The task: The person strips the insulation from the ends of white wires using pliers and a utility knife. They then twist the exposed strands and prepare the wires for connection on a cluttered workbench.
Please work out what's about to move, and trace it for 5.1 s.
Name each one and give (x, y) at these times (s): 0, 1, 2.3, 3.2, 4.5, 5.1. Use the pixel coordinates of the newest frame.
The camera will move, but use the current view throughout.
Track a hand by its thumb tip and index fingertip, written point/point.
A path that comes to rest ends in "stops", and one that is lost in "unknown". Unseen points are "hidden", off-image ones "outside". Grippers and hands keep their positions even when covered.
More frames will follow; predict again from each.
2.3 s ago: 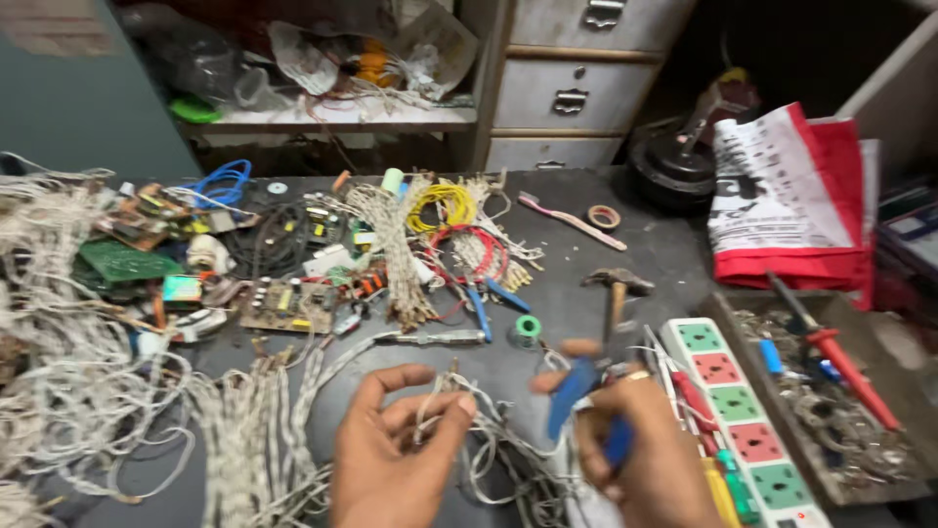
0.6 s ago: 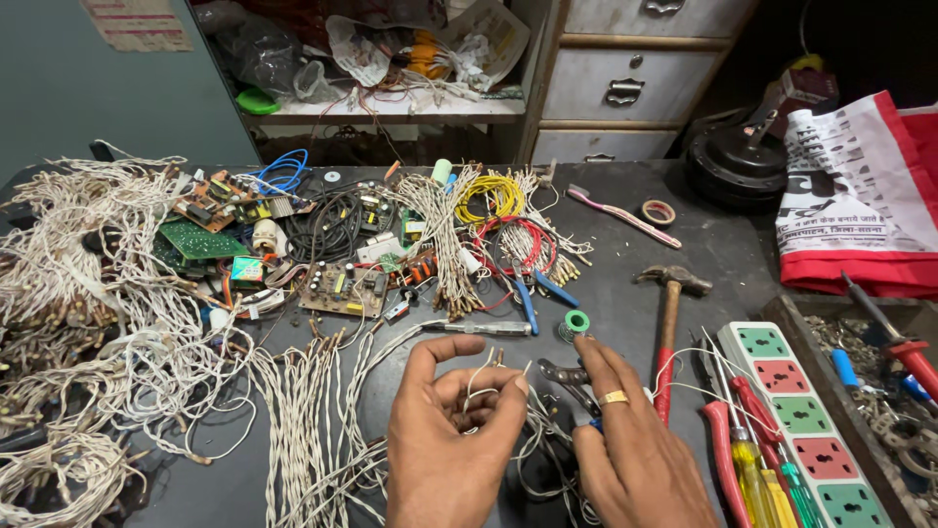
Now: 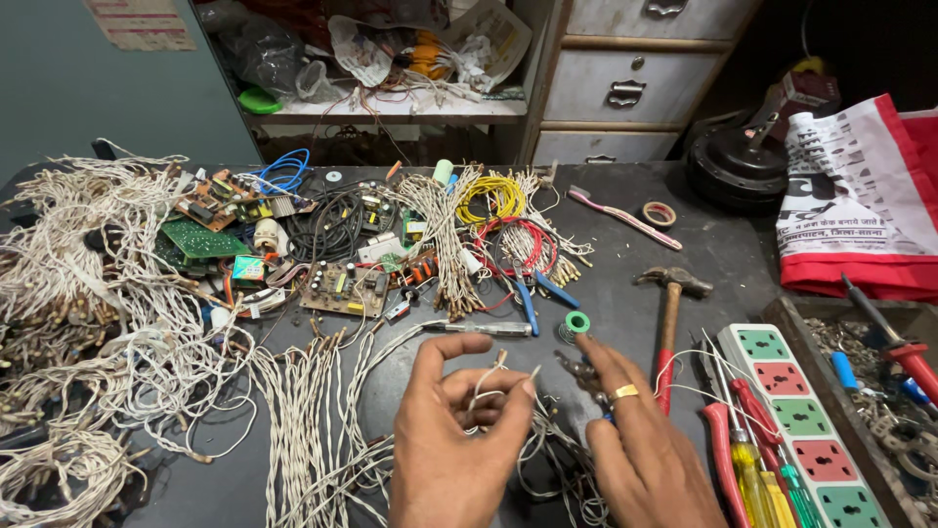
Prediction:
blue-handled wire stripper pliers: (598, 396) (536, 399) (490, 406) (449, 398) (441, 402) (445, 408)
twisted white wire strands: (487, 389) (449, 385) (405, 386) (374, 386) (359, 388) (357, 392)
left hand: (531, 385)/(488, 338) (489, 379)/(451, 339) (442, 377)/(412, 344) (404, 377)/(383, 348) (390, 376)/(369, 347) (388, 381)/(367, 344)
right hand: (607, 420)/(588, 334) (543, 418)/(524, 346) (501, 425)/(495, 390) (456, 420)/(453, 350) (447, 418)/(444, 381) (447, 427)/(443, 420)

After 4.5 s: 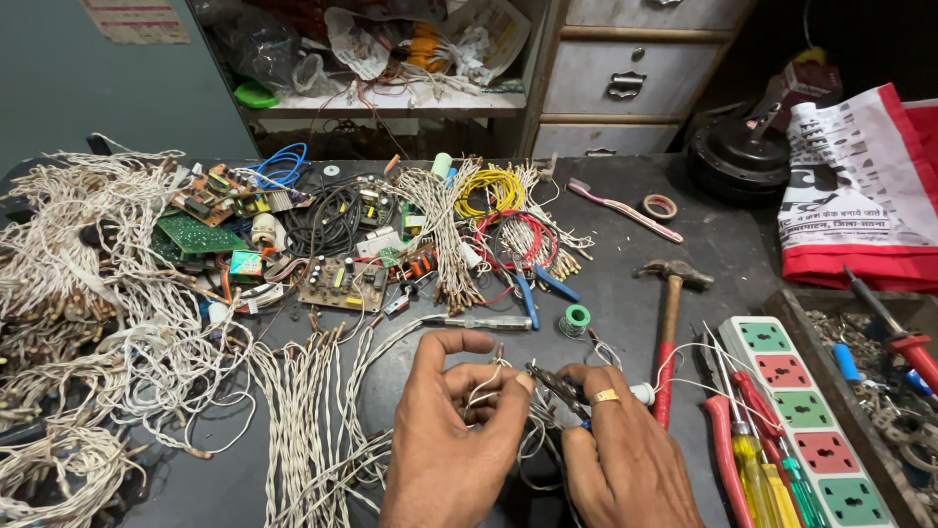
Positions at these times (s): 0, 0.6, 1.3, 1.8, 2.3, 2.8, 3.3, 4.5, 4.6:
blue-handled wire stripper pliers: (572, 402) (569, 408) (576, 416) (577, 418) (573, 414) (595, 406) (571, 416) (556, 421) (556, 420)
twisted white wire strands: (488, 389) (488, 394) (493, 420) (498, 423) (490, 418) (486, 420) (478, 417) (468, 419) (468, 419)
left hand: (529, 374)/(490, 340) (528, 379)/(491, 337) (536, 392)/(525, 385) (535, 398)/(529, 391) (532, 395)/(524, 391) (523, 400)/(521, 394) (520, 390)/(513, 389) (509, 394)/(500, 395) (508, 393)/(502, 395)
right hand: (582, 421)/(572, 378) (577, 431)/(567, 423) (589, 434)/(577, 397) (588, 443)/(571, 368) (586, 446)/(571, 370) (601, 420)/(591, 370) (582, 441)/(561, 375) (563, 439)/(551, 383) (564, 437)/(556, 389)

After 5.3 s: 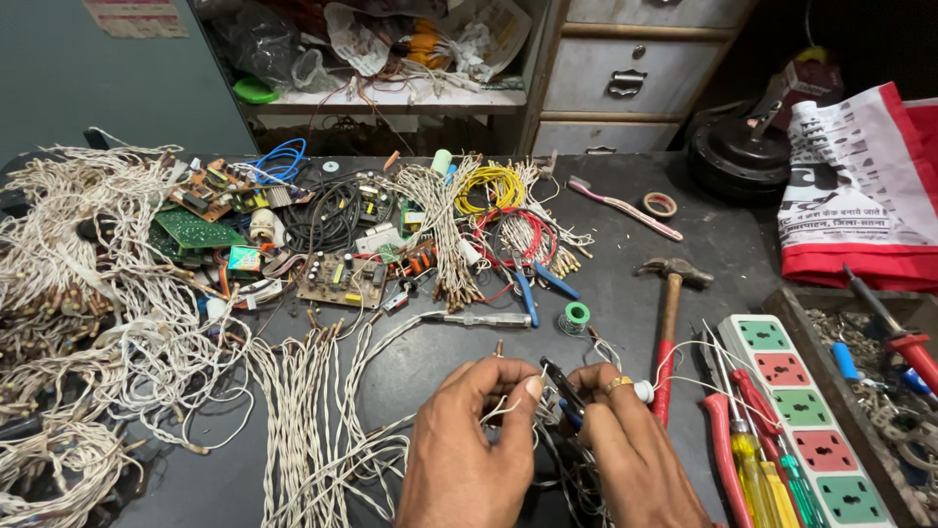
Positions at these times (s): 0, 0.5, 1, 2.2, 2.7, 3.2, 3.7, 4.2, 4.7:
blue-handled wire stripper pliers: (573, 405) (593, 383) (570, 410) (565, 411) (568, 408) (559, 409) (555, 402) stops
twisted white wire strands: (500, 408) (495, 429) (482, 416) (480, 416) (476, 416) (471, 408) (467, 410) stops
left hand: (535, 379)/(535, 379) (533, 390)/(526, 390) (515, 377)/(507, 381) (519, 375)/(507, 379) (518, 376)/(509, 382) (510, 371)/(504, 373) (504, 371)/(500, 374) (502, 374)/(498, 381) (503, 373)/(499, 382)
right hand: (590, 439)/(582, 419) (608, 433)/(591, 395) (576, 428)/(555, 360) (550, 429)/(562, 385) (568, 414)/(562, 377) (548, 423)/(554, 391) (553, 421)/(551, 371) (550, 425)/(553, 365) (548, 434)/(548, 365)

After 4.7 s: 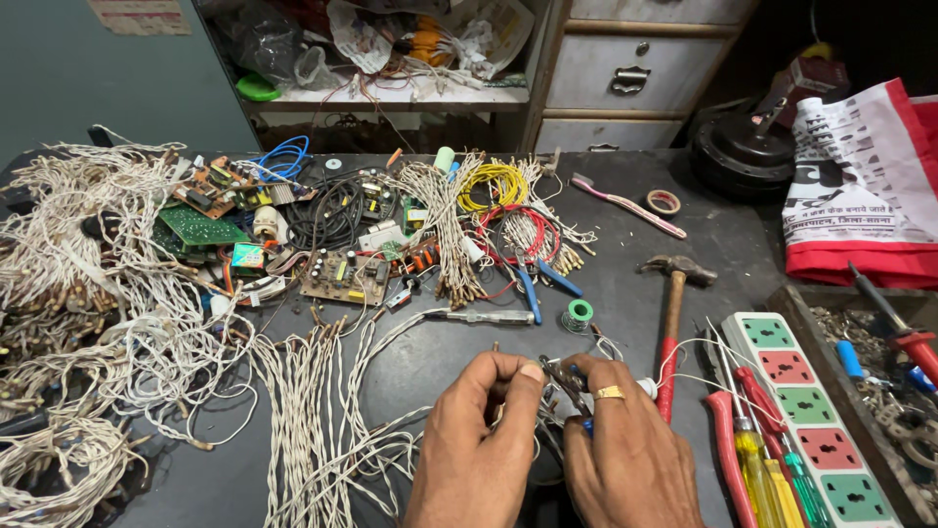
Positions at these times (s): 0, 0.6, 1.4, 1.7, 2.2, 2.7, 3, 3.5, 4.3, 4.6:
blue-handled wire stripper pliers: (580, 399) (570, 404) (634, 369) (640, 384) (624, 425) (601, 440) (628, 419) (646, 400) (581, 417) (581, 424)
twisted white wire strands: (497, 408) (492, 397) (502, 428) (493, 410) (501, 419) (502, 429) (497, 427) (519, 425) (479, 416) (484, 424)
left hand: (537, 365)/(530, 375) (529, 366)/(515, 378) (536, 389)/(533, 380) (526, 375)/(515, 372) (528, 393)/(510, 384) (519, 432)/(512, 403) (512, 415)/(492, 403) (567, 431)/(540, 382) (513, 395)/(513, 393) (527, 402)/(526, 402)
right hand: (578, 428)/(577, 358) (570, 426)/(578, 377) (620, 386)/(603, 373) (598, 399)/(597, 404) (538, 449)/(537, 428) (521, 456)/(513, 441) (541, 424)/(546, 412) (571, 403)/(568, 398) (577, 437)/(576, 380) (567, 437)/(567, 371)

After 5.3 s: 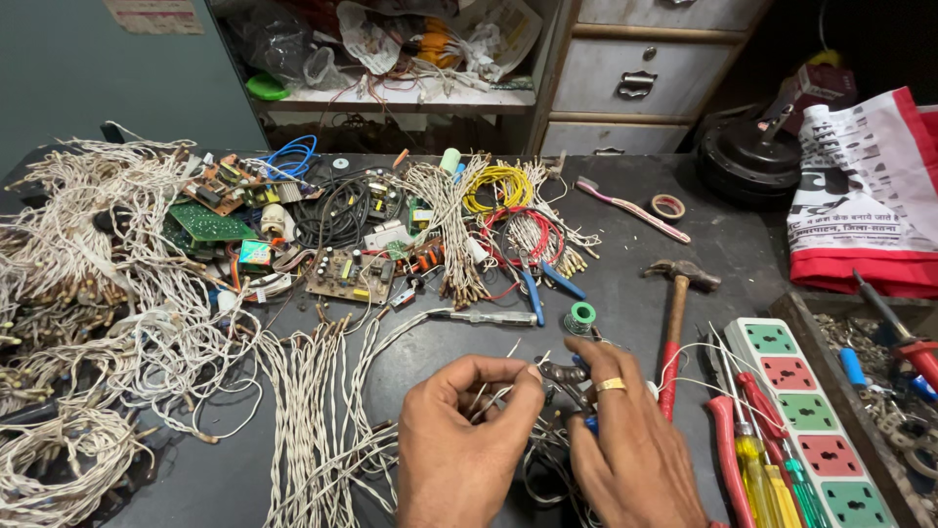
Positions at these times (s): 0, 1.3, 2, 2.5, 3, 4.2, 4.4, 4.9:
right hand: (580, 426)/(577, 333) (568, 411)/(567, 353) (572, 413)/(585, 371) (572, 411)/(583, 363) (567, 437)/(559, 401) (570, 421)/(574, 372) (569, 418)/(576, 366) (573, 421)/(582, 377)

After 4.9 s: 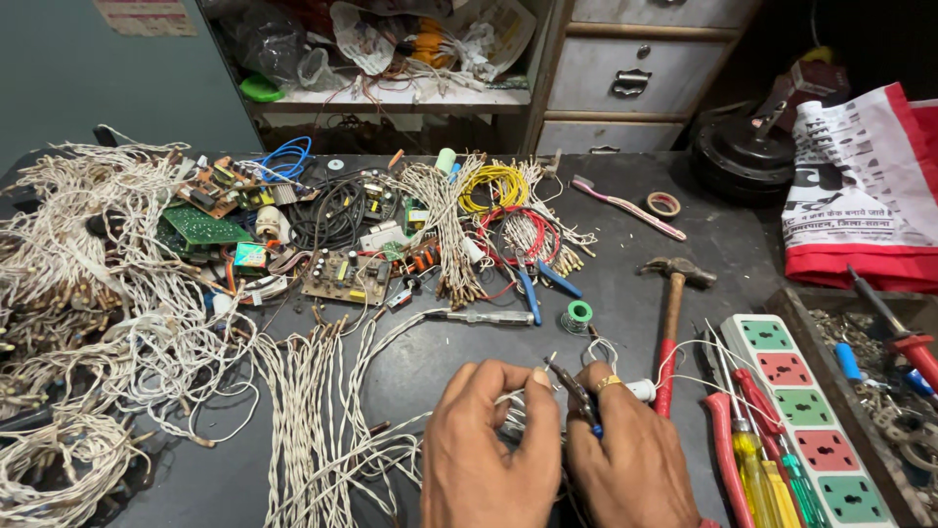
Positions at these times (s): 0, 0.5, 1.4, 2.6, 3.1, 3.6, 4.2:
twisted white wire strands: (511, 403) (526, 413) (505, 404) (503, 405) (504, 405) (501, 405) (492, 400)
left hand: (542, 374)/(531, 383) (544, 392)/(536, 398) (540, 382)/(531, 356) (535, 389)/(526, 376) (535, 387)/(524, 377) (531, 387)/(522, 374) (525, 384)/(516, 372)
right hand: (583, 419)/(591, 375) (569, 439)/(552, 412) (580, 411)/(583, 369) (567, 409)/(568, 353) (567, 415)/(574, 367) (567, 413)/(569, 363) (570, 418)/(573, 379)

